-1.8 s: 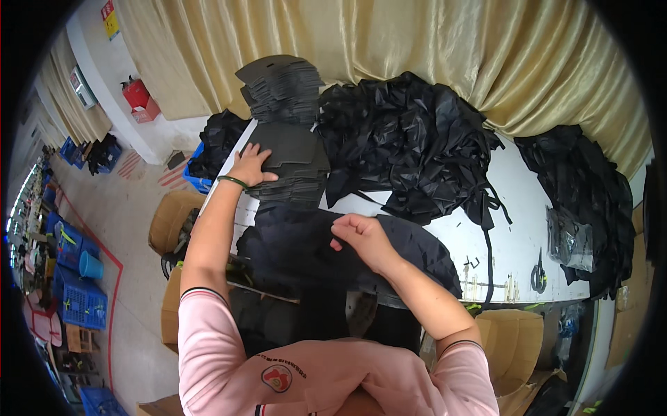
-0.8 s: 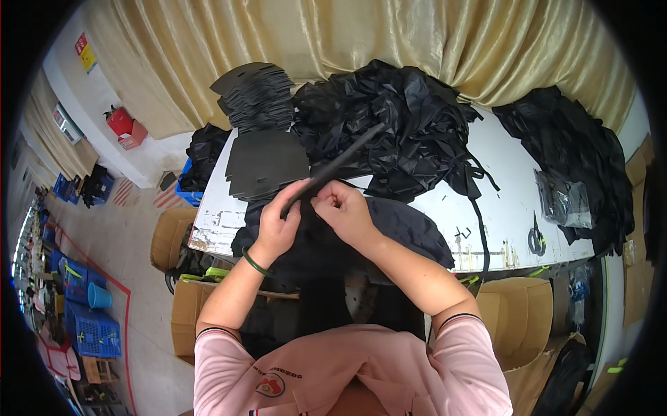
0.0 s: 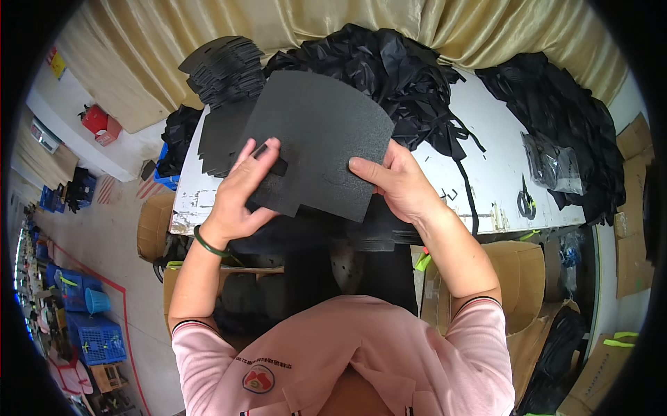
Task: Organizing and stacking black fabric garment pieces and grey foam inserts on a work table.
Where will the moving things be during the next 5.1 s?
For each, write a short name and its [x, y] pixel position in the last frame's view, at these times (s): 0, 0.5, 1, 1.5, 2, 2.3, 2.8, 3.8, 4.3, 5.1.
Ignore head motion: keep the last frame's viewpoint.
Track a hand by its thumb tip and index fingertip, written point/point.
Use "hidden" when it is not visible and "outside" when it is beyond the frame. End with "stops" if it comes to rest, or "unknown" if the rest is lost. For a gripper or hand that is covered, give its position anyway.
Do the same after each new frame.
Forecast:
grey foam insert: [316, 144] [374, 200] [379, 195] [378, 199] [381, 203] [381, 204] [375, 206] stops
black fabric piece with strap: [318, 227] [305, 211] stops
black fabric piece with strap: hidden hidden hidden hidden hidden hidden [360, 88] [306, 121] [332, 160] [328, 180]
left hand: [270, 200]/[270, 148] [188, 205]/[177, 195] [317, 232]/[346, 245] [355, 220]/[363, 215] [360, 272]/[372, 282] [369, 261]/[384, 218] [373, 269]/[386, 229] [321, 140]/[323, 123] [330, 176]/[318, 146] [221, 200]/[223, 191]
right hand: [357, 168]/[346, 141] [405, 205]/[412, 195] [416, 197]/[418, 190] [412, 202]/[417, 189] [415, 207]/[422, 196] [421, 187]/[426, 181] [361, 102]/[363, 87] [318, 148]/[295, 83] [304, 119]/[296, 117] [438, 169]/[435, 166]

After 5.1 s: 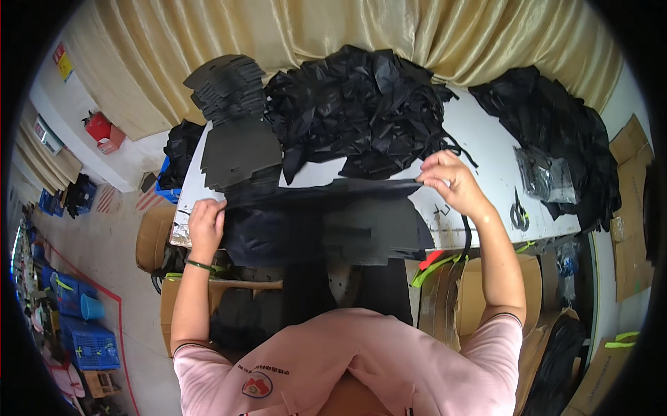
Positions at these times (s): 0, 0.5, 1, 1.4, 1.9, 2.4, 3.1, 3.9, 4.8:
grey foam insert: [241, 151] [241, 151] [241, 151] [241, 151] [240, 152] [241, 139] [300, 153] [368, 217] [364, 212]
black fabric piece with strap: [323, 194] [334, 215] [326, 220] [314, 221] [307, 223] [307, 223] [307, 223] [300, 224] [296, 227]
left hand: [222, 213]/[224, 204] [253, 240]/[260, 232] [259, 249]/[266, 241] [196, 224]/[206, 209] [240, 186]/[230, 158] [233, 176]/[235, 161] [247, 195]/[275, 166] [187, 224]/[180, 214] [347, 232]/[355, 225]
right hand: [428, 184]/[424, 181] [442, 226]/[433, 225] [376, 270]/[363, 232] [376, 275]/[359, 236] [287, 211]/[282, 206] [286, 203]/[286, 203] [321, 218]/[302, 186] [404, 227]/[411, 221] [404, 223]/[408, 213]

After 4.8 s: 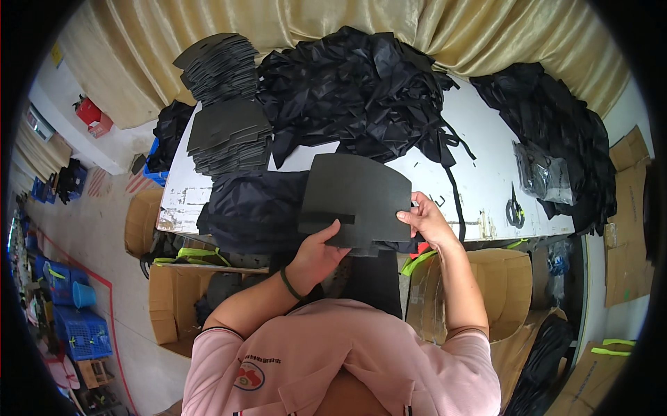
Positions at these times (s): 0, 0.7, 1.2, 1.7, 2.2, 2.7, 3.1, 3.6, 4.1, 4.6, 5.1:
black fabric piece with strap: hidden hidden [341, 148] [277, 110] [172, 199] [234, 137] [280, 176] [353, 165] [350, 154] [314, 146] [306, 208]
left hand: [338, 221]/[347, 214] [353, 281]/[366, 282] [346, 271]/[363, 227] [298, 198]/[296, 178] [276, 119]/[281, 107] [227, 133]/[241, 121] [278, 203]/[276, 192] [307, 179]/[313, 161] [277, 175]/[281, 165] [187, 185]/[190, 176] [219, 212]/[218, 192]
right hand: [398, 213]/[403, 203] [405, 218]/[412, 207] [346, 166]/[347, 156] [272, 108]/[259, 92] [214, 209]/[165, 176] [309, 151]/[315, 139] [315, 123]/[312, 117] [340, 124]/[334, 116] [397, 97]/[396, 90] [421, 176]/[420, 172] [391, 227]/[391, 214]

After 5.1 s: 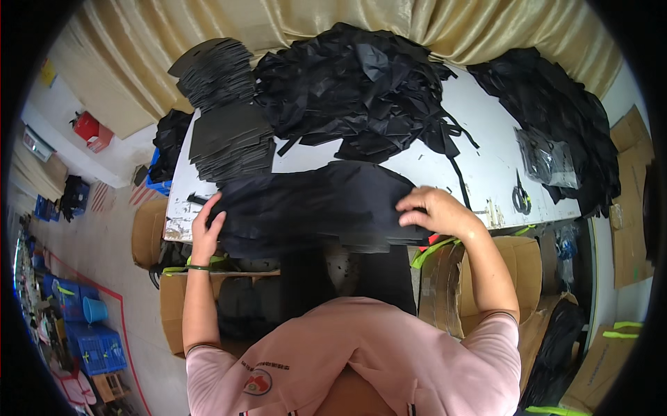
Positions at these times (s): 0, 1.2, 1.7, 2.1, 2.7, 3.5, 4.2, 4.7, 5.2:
grey foam insert: [229, 127] [277, 118] [327, 159] [308, 158] [354, 197] [363, 193] [367, 196] [367, 203] [376, 205]
black fabric piece with strap: [315, 208] [314, 208] [319, 216] [311, 237] [287, 216] [287, 214] [285, 215] [285, 215] [297, 212]
left hand: [227, 219]/[224, 198] [247, 164]/[254, 150] [271, 195]/[293, 172] [174, 172]/[171, 144] [274, 220]/[272, 191] [215, 196]/[219, 188] [342, 214]/[363, 214] [348, 224]/[356, 218] [227, 235]/[233, 232]
right hand: [401, 222]/[400, 209] [281, 176]/[282, 174] [305, 193]/[294, 171] [368, 183]/[364, 170] [396, 207]/[399, 198] [400, 209]/[405, 201] [411, 207]/[412, 195] [407, 220]/[413, 205] [414, 222]/[419, 210]

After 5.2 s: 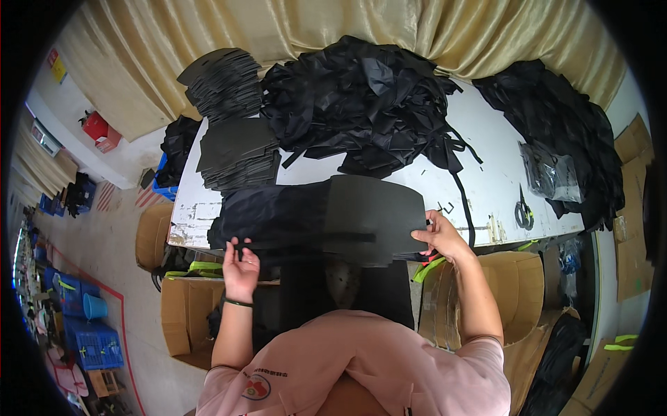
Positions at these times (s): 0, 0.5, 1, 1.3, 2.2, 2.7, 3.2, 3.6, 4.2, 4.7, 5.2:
black fabric piece with strap: hidden hidden [361, 137] [337, 106] [269, 141] [257, 124] [303, 162] [283, 143] [325, 79] [273, 50] [277, 97]
left hand: [228, 243]/[234, 240] [211, 223]/[212, 222] [226, 202]/[227, 197] [292, 170]/[282, 141] [233, 136]/[251, 122] [205, 156]/[214, 145] [313, 150]/[269, 100] [263, 105]/[267, 94] [313, 119]/[298, 91] [286, 113]/[243, 90] [227, 161]/[220, 149]
right hand: [413, 235]/[418, 223] [420, 208]/[427, 202] [363, 137]/[367, 131] [318, 74]/[305, 73] [333, 188]/[330, 136] [350, 95]/[339, 88] [299, 102]/[298, 86] [366, 79]/[362, 74] outside outside [384, 2]/outside

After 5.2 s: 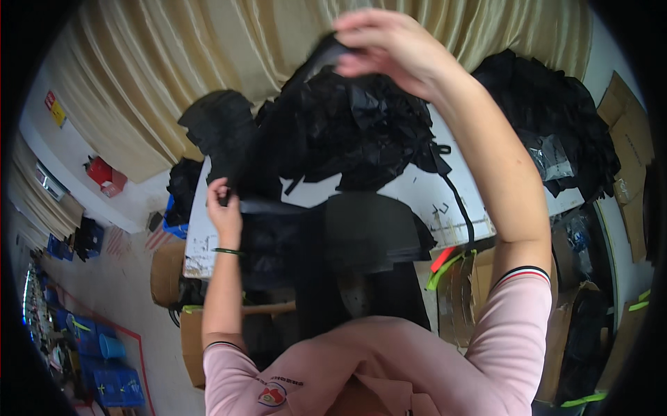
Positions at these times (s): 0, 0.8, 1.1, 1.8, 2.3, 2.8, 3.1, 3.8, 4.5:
grey foam insert: [232, 171] [232, 171] [232, 171] [235, 174] [241, 158] [281, 172] [296, 180] [362, 227] [362, 223]
black fabric piece with strap: [273, 130] [322, 238] [318, 242] [308, 245] [308, 239] [307, 246] [316, 249] [299, 247] [293, 243]
left hand: [235, 193]/[228, 182] [247, 268]/[252, 260] [235, 269]/[240, 262] [244, 196]/[231, 174] [234, 191]/[233, 177] [244, 216]/[265, 186] [238, 216]/[231, 177] [198, 251]/[196, 247] [348, 247]/[362, 243]
right hand: [344, 39]/[337, 35] [394, 246]/[385, 216] [380, 283]/[361, 244] [280, 216]/[275, 209] [276, 204]/[279, 207] [295, 201]/[280, 183] [346, 184]/[339, 176] [402, 230]/[407, 223] [406, 223]/[408, 215]

